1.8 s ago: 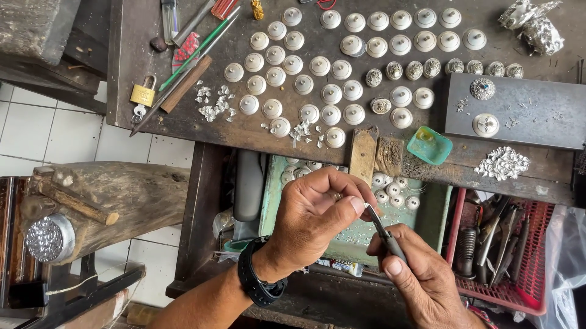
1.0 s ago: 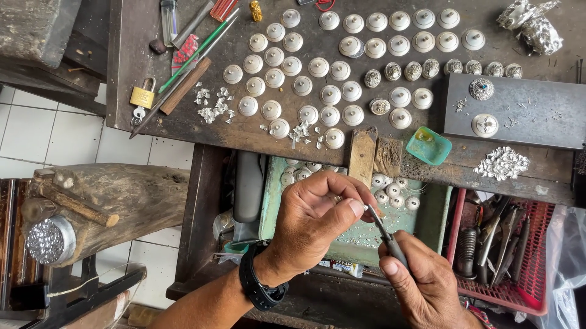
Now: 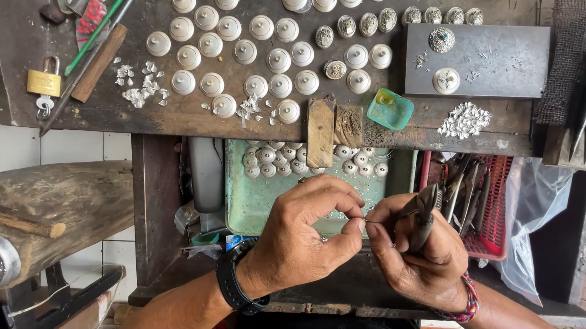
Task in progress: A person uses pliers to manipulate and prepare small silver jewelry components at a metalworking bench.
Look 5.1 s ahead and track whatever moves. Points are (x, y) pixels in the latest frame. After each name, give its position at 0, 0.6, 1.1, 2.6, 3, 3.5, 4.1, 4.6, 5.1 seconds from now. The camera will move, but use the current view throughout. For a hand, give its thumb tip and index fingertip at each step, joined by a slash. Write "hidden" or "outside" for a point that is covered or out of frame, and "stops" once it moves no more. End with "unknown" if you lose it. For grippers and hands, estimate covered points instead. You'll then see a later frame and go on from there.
dark metal pliers: (424, 219) (362, 218) (353, 221) (430, 239) (420, 235) (411, 221) (355, 223) (357, 221) (418, 214)
tiny silver leaf-shaped piece: (365, 220) (327, 191) (326, 188) (366, 221) (356, 213) (343, 202) (328, 189) (329, 188) (348, 208)
left hand: (354, 219)/(354, 220) (322, 193)/(321, 198) (318, 191)/(315, 199) (358, 224)/(352, 230) (365, 221)/(363, 224) (352, 214)/(352, 222) (317, 190)/(316, 199) (318, 189)/(318, 197) (343, 203)/(349, 209)
right hand: (374, 224)/(405, 248) (359, 244)/(350, 247) (351, 246)/(341, 249) (373, 230)/(391, 254) (376, 228)/(404, 213) (368, 233)/(388, 244) (355, 247)/(344, 251) (354, 242)/(345, 241) (375, 228)/(402, 247)

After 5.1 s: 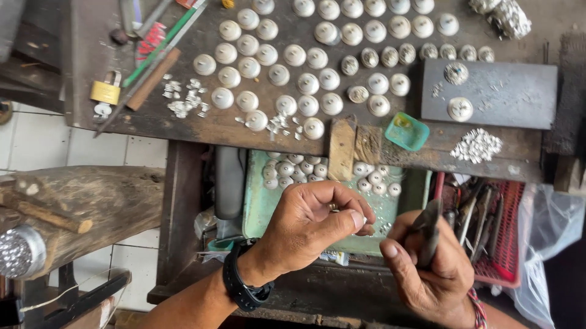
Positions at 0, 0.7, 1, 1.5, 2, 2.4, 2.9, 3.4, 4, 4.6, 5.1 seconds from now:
dark metal pliers: (429, 231) (441, 228) (433, 250) (505, 194) (568, 158) (529, 189) (514, 200) (501, 209) (479, 198) (446, 225) (535, 186)
tiny silver leaf-shaped piece: (364, 220) (383, 232) hidden hidden hidden hidden hidden hidden hidden hidden hidden
left hand: (360, 215)/(365, 222) (376, 226)/(381, 235) (384, 230)/(392, 231) (379, 223)/(380, 209) (382, 212)/(382, 204) (378, 203)/(375, 207) (293, 138)/(293, 128) (293, 149)/(304, 134) (347, 181)/(348, 187) (376, 210)/(375, 204) (368, 217)/(379, 217)
right hand: (389, 242)/(413, 262) (389, 236)/(423, 259) (400, 241)/(431, 256) (478, 178)/(485, 214) (520, 151)/(525, 158) (482, 170)/(490, 170) (470, 175)/(476, 175) (463, 172)/(475, 174) (435, 193)/(458, 224) (405, 228)/(433, 249) (461, 197)/(485, 226)

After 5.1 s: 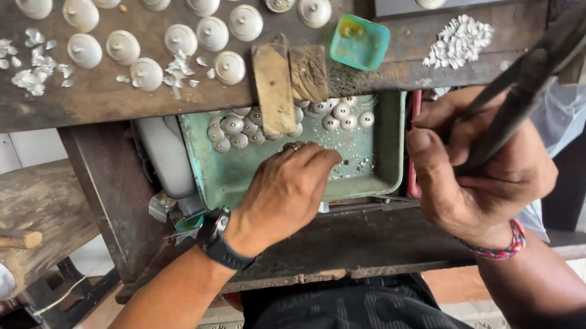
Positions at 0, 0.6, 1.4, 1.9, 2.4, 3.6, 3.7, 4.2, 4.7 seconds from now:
dark metal pliers: (524, 87) (504, 93) (485, 98) (399, 143) (399, 140) (386, 162) (387, 158) (388, 157) (319, 191)
tiny silver leaf-shaped piece: hidden hidden hidden (341, 188) (341, 184) (336, 191) (335, 191) (331, 193) (251, 173)
left hand: (322, 165)/(334, 162) (339, 163)/(354, 163) (362, 171)/(369, 168) (333, 183)/(310, 174) (339, 188)/(319, 171) (327, 194)/(322, 192) (324, 195)/(322, 196) (317, 195)/(317, 200) (244, 172)/(242, 184)
right hand: (423, 123)/(455, 157) (418, 117)/(458, 156) (417, 117)/(456, 156) (350, 193)/(400, 204) (354, 189)/(400, 199) (349, 189)/(386, 202) (349, 187)/(389, 202) (346, 189)/(387, 211) (320, 224)/(308, 219)

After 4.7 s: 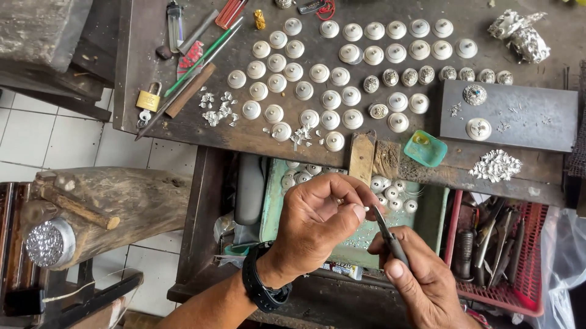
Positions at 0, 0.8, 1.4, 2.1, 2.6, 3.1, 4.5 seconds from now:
dark metal pliers: (391, 241) (387, 242) (387, 242) (432, 235) (445, 232) (442, 262) (388, 244)
tiny silver leaf-shaped piece: (366, 208) (366, 208) (366, 209) (385, 231) (391, 238) hidden (363, 212)
left hand: (361, 207)/(358, 214) (362, 206)/(354, 216) (361, 207)/(355, 215) (381, 231)/(376, 237) (387, 238)/(383, 244) (394, 237)/(394, 241) (361, 208)/(357, 214)
right hand: (392, 264)/(373, 263) (389, 264)/(369, 258) (386, 263)/(377, 263) (411, 246)/(416, 253) (413, 238)/(438, 265) (401, 249)/(438, 274) (387, 261)/(380, 267)

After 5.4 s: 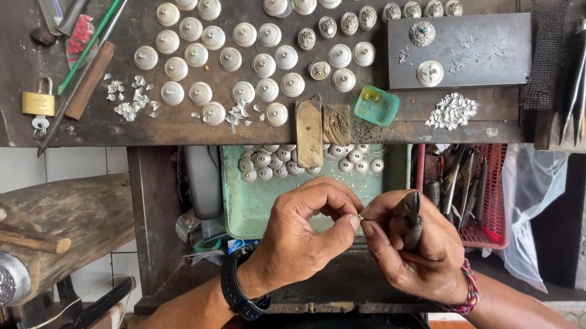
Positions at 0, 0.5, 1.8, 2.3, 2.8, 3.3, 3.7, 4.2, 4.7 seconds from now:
dark metal pliers: (413, 223) (405, 214) (342, 221) (343, 221) (392, 222) (412, 221) (410, 220) (343, 225) (343, 223)
tiny silver leaf-shaped piece: (360, 218) (354, 218) (313, 189) (313, 189) (338, 207) (366, 221) (358, 220) (313, 195) (314, 192)
left hand: (355, 218)/(352, 222) (345, 217)/(345, 216) (305, 193)/(300, 200) (305, 190)/(300, 200) (334, 206)/(334, 214) (360, 217)/(358, 218) (350, 221)/(349, 222) (305, 196)/(300, 204) (304, 194)/(302, 202)
right hand: (370, 223)/(400, 237) (362, 221)/(395, 239) (342, 246)/(330, 245) (342, 242)/(337, 245) (358, 235)/(387, 249) (374, 223)/(406, 243) (365, 223)/(398, 243) (344, 251)/(336, 254) (343, 249)/(331, 244)

